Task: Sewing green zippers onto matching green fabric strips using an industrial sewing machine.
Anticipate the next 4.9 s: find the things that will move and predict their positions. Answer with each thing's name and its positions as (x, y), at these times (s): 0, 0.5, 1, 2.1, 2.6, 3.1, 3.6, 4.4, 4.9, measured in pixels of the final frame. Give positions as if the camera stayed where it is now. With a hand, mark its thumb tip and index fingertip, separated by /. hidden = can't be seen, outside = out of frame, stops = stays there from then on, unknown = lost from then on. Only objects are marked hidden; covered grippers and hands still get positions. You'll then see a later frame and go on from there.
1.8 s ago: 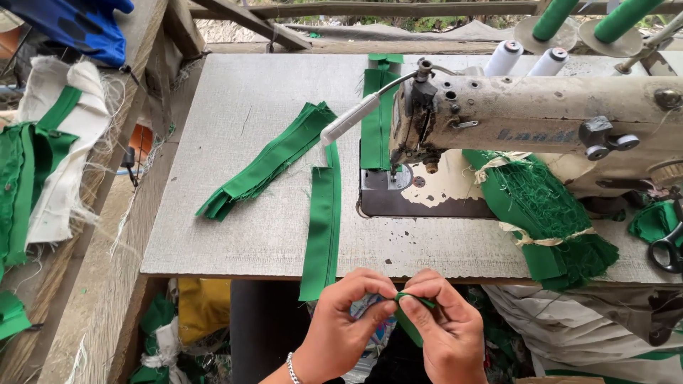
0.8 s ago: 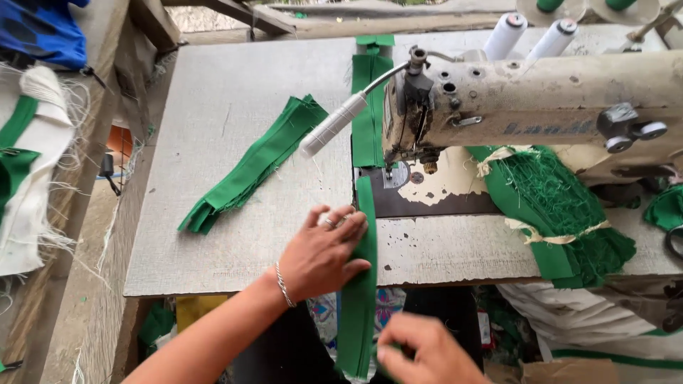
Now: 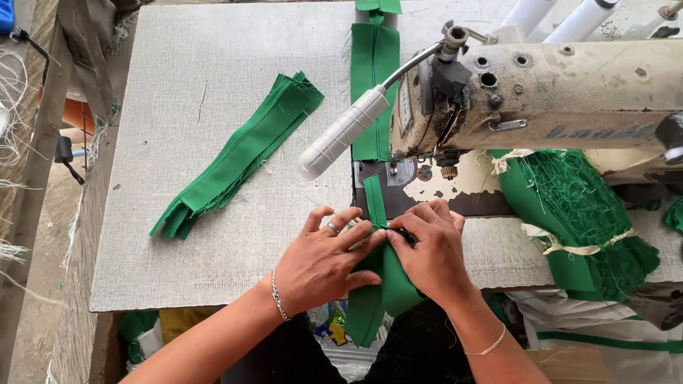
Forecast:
green zipper with attached fabric strip: (367, 265) (371, 270) (371, 267) (386, 261) (382, 243) (381, 240) (381, 239) (382, 237) (376, 243)
green fabric strip: (399, 277) (403, 273) (404, 298) (420, 266) (417, 248) (416, 244) (418, 244) (417, 245) (417, 238)
left hand: (383, 280)/(377, 235) (385, 280)/(373, 239) (384, 290)/(377, 237) (399, 251)/(390, 193) (397, 227)/(393, 182) (398, 231)/(396, 173) (394, 228)/(396, 182) (393, 224)/(394, 179) (390, 225)/(390, 181)
right hand: (388, 231)/(392, 229) (390, 241)/(396, 235) (387, 264)/(383, 239) (396, 218)/(392, 196) (400, 204)/(394, 181) (402, 204)/(398, 180) (401, 202)/(397, 179) (402, 199)/(396, 178) (614, 196)/(648, 178)

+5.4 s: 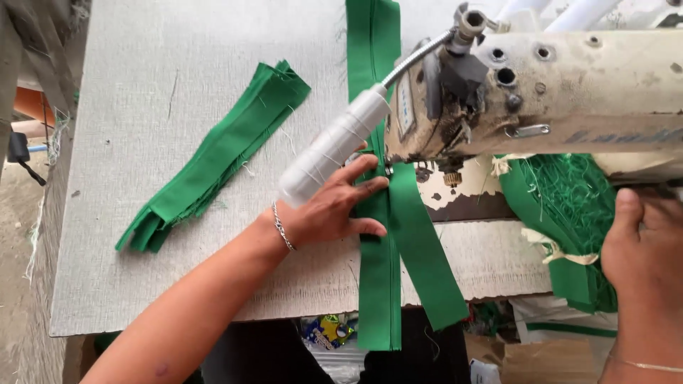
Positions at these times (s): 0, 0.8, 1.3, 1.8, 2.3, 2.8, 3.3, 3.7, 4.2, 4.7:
green zipper with attached fabric strip: (379, 253) (379, 249) (374, 244) (374, 236) (374, 244) (370, 247) (370, 230) (365, 182) (370, 165) (366, 142)
green fabric strip: (423, 247) (409, 242) (437, 289) (435, 286) (426, 270) (419, 256) (419, 229) (413, 192) (409, 186) (407, 170)
left hand: (384, 234)/(386, 181) (384, 229)/(384, 185) (407, 261)/(420, 247) (427, 331)/(427, 318) (394, 252)/(392, 209) (389, 254)/(392, 212) (389, 244)/(389, 204) (386, 236)/(387, 203) (380, 242)/(388, 218) (379, 221)/(388, 201)
right hand: (630, 195)/(623, 199) (409, 270)/(432, 249) (413, 322)/(439, 289) (432, 284)/(424, 253) (415, 297)/(400, 286) (412, 300)/(396, 287) (418, 273)/(399, 264) (411, 231)/(398, 224) (409, 240)/(397, 233) (405, 215)/(392, 206)

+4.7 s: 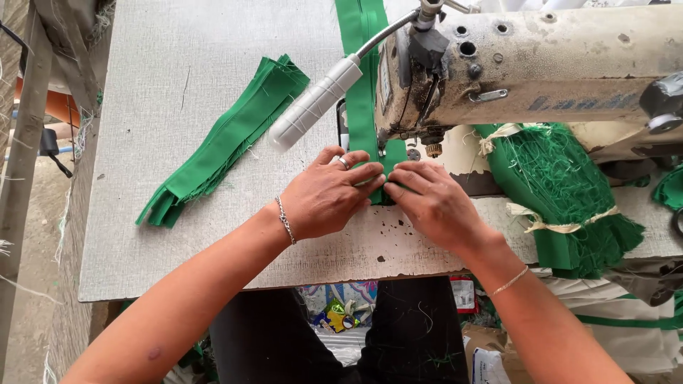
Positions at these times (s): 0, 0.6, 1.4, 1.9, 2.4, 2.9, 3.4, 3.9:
green zipper with attached fabric strip: (363, 133) (365, 113) (363, 56) (373, 65) (354, 65) stops
green fabric strip: (395, 151) (395, 150) (381, 35) (363, 64) stops
green fabric strip: (226, 139) (226, 139) (226, 139) (226, 139) (226, 139) (246, 120) (203, 100) (265, 283)
left hand: (370, 200)/(379, 182) (369, 193)/(376, 174) (366, 176)/(375, 142) (375, 170)/(371, 129) (336, 130)/(338, 122) (256, 99)/(250, 100) (218, 85)/(210, 84) (269, 255)/(265, 240)
right hand: (394, 194)/(382, 186) (397, 184)/(388, 173) (407, 170)/(390, 148) (405, 169)/(398, 147) (400, 171)/(408, 140) (391, 138)/(390, 118) unknown

